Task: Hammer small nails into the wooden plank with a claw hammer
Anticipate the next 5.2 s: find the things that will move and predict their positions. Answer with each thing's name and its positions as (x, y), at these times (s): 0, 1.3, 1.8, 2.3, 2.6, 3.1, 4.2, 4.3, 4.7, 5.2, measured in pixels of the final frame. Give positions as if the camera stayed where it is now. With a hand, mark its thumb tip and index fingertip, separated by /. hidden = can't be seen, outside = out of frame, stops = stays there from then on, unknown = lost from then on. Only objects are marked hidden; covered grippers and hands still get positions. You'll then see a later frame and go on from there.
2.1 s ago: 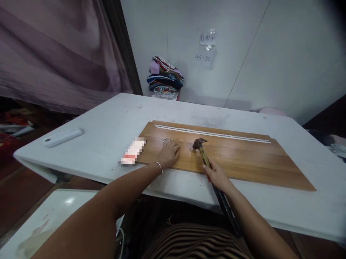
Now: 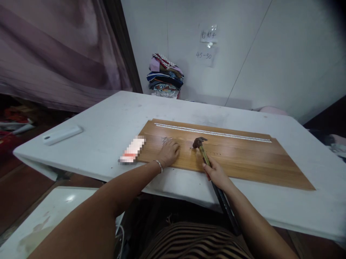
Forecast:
claw hammer with yellow and black handle: (209, 165) (208, 165) (208, 165) (209, 165) (209, 166) (220, 164) (243, 162) stops
left hand: (178, 150)/(180, 150) (179, 150)/(180, 150) (179, 150)/(180, 149) (179, 150)/(180, 149) (179, 149)/(180, 150) (178, 150)/(180, 152) (161, 140)/(160, 144) (160, 142)/(159, 145) (158, 144)/(158, 146) (157, 142)/(158, 144)
right hand: (201, 164)/(201, 155) (201, 164)/(201, 154) (201, 163)/(201, 155) (201, 164)/(201, 155) (201, 164)/(201, 155) (212, 161)/(213, 152) (240, 162)/(240, 155) stops

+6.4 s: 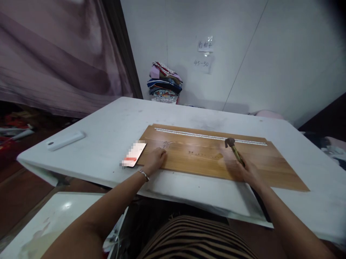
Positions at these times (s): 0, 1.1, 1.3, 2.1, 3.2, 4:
claw hammer with yellow and black handle: (243, 165) (209, 167) stops
left hand: (164, 153)/(166, 154) (167, 156)/(169, 158) (168, 156)/(169, 158) (168, 156)/(169, 158) (161, 149)/(162, 149) (157, 149)/(158, 151)
right hand: (236, 160)/(235, 151) (202, 165)/(200, 159) (201, 165)/(200, 159) (201, 165)/(199, 161) (202, 166)/(200, 160) (201, 165)/(199, 158)

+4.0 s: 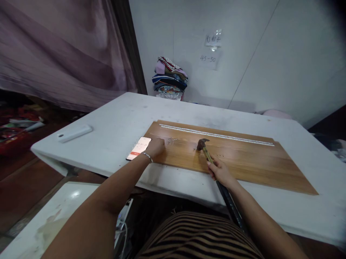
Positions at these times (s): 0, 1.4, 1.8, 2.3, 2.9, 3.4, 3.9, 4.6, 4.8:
left hand: (161, 145)/(162, 147) (160, 143)/(160, 145) (158, 143)/(159, 145) (164, 144)/(163, 143) (162, 146)/(164, 146) (178, 153)/(180, 151) stops

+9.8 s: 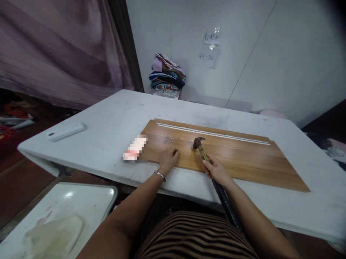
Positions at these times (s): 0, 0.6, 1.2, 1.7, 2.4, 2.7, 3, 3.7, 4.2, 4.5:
claw hammer with yellow and black handle: (208, 163) (208, 163) (208, 163) (208, 163) (208, 163) (209, 163) (211, 162) (216, 164) stops
small metal nail: hidden hidden hidden hidden hidden hidden (179, 150) (197, 147) stops
left hand: (177, 152)/(178, 152) (177, 152)/(178, 152) (177, 152)/(178, 152) (177, 152)/(178, 152) (177, 152)/(178, 152) (177, 152)/(178, 152) (179, 151)/(181, 152) (196, 148)/(198, 149) stops
right hand: (201, 161)/(199, 155) (201, 160)/(199, 155) (201, 161)/(200, 154) (201, 160)/(199, 154) (201, 160)/(199, 154) (202, 160)/(200, 152) (204, 160)/(202, 152) (210, 161)/(208, 153) stops

